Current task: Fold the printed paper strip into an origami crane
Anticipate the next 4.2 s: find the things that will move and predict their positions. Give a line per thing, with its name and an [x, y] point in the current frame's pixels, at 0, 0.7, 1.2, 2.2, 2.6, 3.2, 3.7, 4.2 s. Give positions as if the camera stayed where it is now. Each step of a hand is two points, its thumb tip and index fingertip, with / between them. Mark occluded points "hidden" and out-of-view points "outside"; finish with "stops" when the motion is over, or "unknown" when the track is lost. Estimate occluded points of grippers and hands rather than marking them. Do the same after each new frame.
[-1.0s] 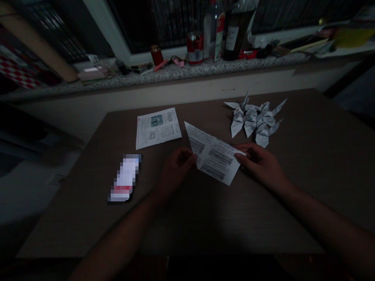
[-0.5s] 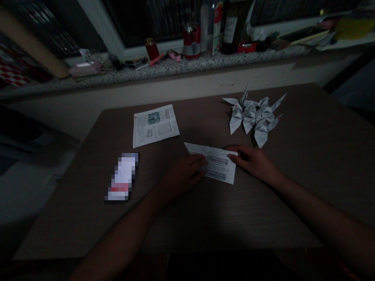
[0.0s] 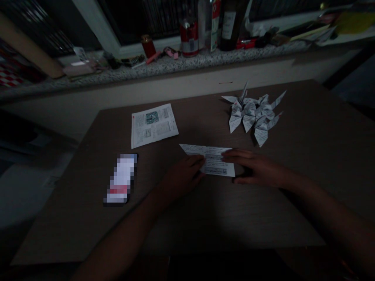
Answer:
printed paper with origami folds: [212, 160] [211, 160] [208, 160] stops
left hand: [203, 175]/[206, 161] [205, 176]/[208, 164] [204, 177]/[209, 165] [202, 182]/[211, 172] [200, 189]/[210, 179] [200, 186]/[209, 174] [203, 187]/[210, 174] [203, 188]/[211, 172]
right hand: [234, 180]/[222, 161] [228, 161]/[227, 160] [210, 150]/[212, 151] stops

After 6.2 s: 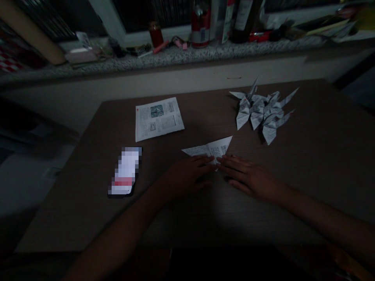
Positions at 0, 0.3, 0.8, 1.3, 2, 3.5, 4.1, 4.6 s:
left hand: [211, 184]/[218, 168] [211, 182]/[218, 168] [218, 185]/[222, 169] [218, 185]/[221, 169] [218, 186]/[222, 169] [216, 185]/[220, 167] [214, 185]/[219, 170] [213, 186]/[219, 172]
right hand: [229, 181]/[216, 168] [229, 178]/[217, 169] [228, 165]/[221, 162] [222, 156]/[223, 157] [223, 151]/[223, 153] [222, 163]/[210, 148] [223, 158]/[213, 141] [223, 147]/[219, 128]

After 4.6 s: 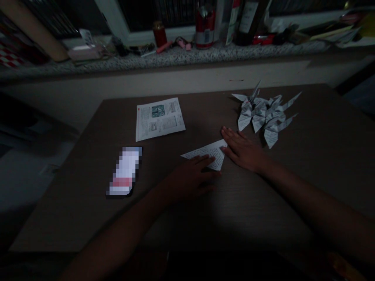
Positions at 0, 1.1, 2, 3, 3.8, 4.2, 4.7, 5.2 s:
printed paper with origami folds: [211, 154] [211, 154] [205, 147] [206, 153] [209, 155] [209, 153] [209, 151] [209, 145]
left hand: [213, 189]/[219, 175] [211, 189]/[219, 171] [210, 173]/[209, 158] [206, 169]/[208, 158] [205, 165]/[207, 154] [207, 166]/[208, 154] [202, 157]/[204, 155] [201, 153]/[202, 152]
right hand: [224, 149]/[221, 129] [223, 150]/[219, 131] [223, 160]/[212, 151] [220, 163]/[210, 155] [220, 164]/[210, 157] [220, 161]/[213, 159] [221, 160]/[217, 153] [217, 165]/[209, 154]

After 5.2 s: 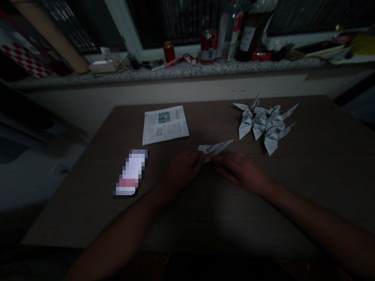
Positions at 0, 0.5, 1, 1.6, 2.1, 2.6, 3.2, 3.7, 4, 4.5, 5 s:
printed paper with origami folds: [212, 151] [216, 150] [216, 147] [211, 154] [212, 155] [212, 157] [212, 160] [211, 160] [211, 160] [219, 161] [219, 161]
left hand: [204, 158]/[205, 157] [207, 156]/[209, 156] [204, 157]/[210, 152] [200, 158]/[204, 153] [199, 157]/[205, 152] [198, 157]/[204, 149] [195, 159]/[204, 152] [198, 161]/[202, 155] [202, 165]/[205, 153] [214, 175]/[215, 158] [212, 181]/[216, 171]
right hand: [219, 170]/[211, 159] [216, 166]/[209, 158] [218, 163]/[211, 159] [220, 165]/[217, 160] [225, 163]/[218, 158] [226, 160]/[220, 158] [228, 159]/[219, 153] [227, 163]/[217, 159] [221, 165]/[216, 158] [224, 163]/[215, 152] [214, 170]/[208, 152]

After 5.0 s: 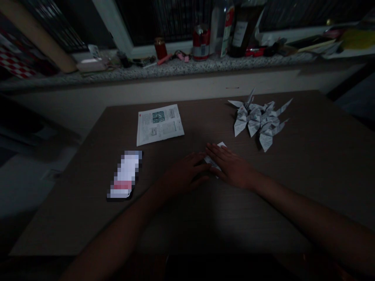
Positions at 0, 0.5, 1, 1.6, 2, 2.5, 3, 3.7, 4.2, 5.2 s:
printed paper with origami folds: [216, 159] [217, 161] [214, 159] [203, 160] [203, 160] [204, 160] [210, 162] [214, 163] [216, 165] [216, 165]
left hand: [209, 180]/[212, 169] [208, 178]/[213, 166] [207, 176]/[208, 163] [199, 165]/[198, 151] [200, 164]/[202, 152] [196, 165]/[203, 153] [204, 171]/[209, 159] [211, 179]/[212, 163] [212, 180]/[215, 168] [212, 185]/[219, 172]
right hand: [210, 169]/[204, 151] [219, 161]/[216, 141] [219, 161]/[214, 145] [215, 174]/[205, 164] [218, 167]/[210, 165] [218, 171]/[211, 167] [220, 159]/[218, 161] [221, 156]/[220, 156] [218, 155]/[220, 157] [217, 154]/[221, 155]

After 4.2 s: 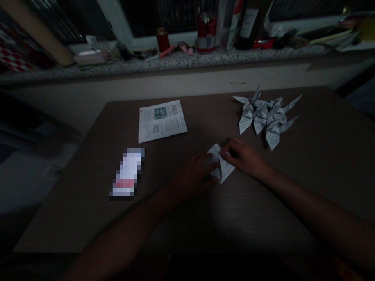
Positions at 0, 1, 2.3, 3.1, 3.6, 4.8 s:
left hand: [216, 178]/[219, 166] [216, 183]/[223, 170] [210, 173]/[222, 168] [209, 171]/[221, 164] [210, 170]/[222, 163] [211, 173]/[221, 163]
right hand: [222, 153]/[225, 155] [221, 152]/[225, 153] [232, 191]/[221, 181] [236, 195]/[223, 184] stops

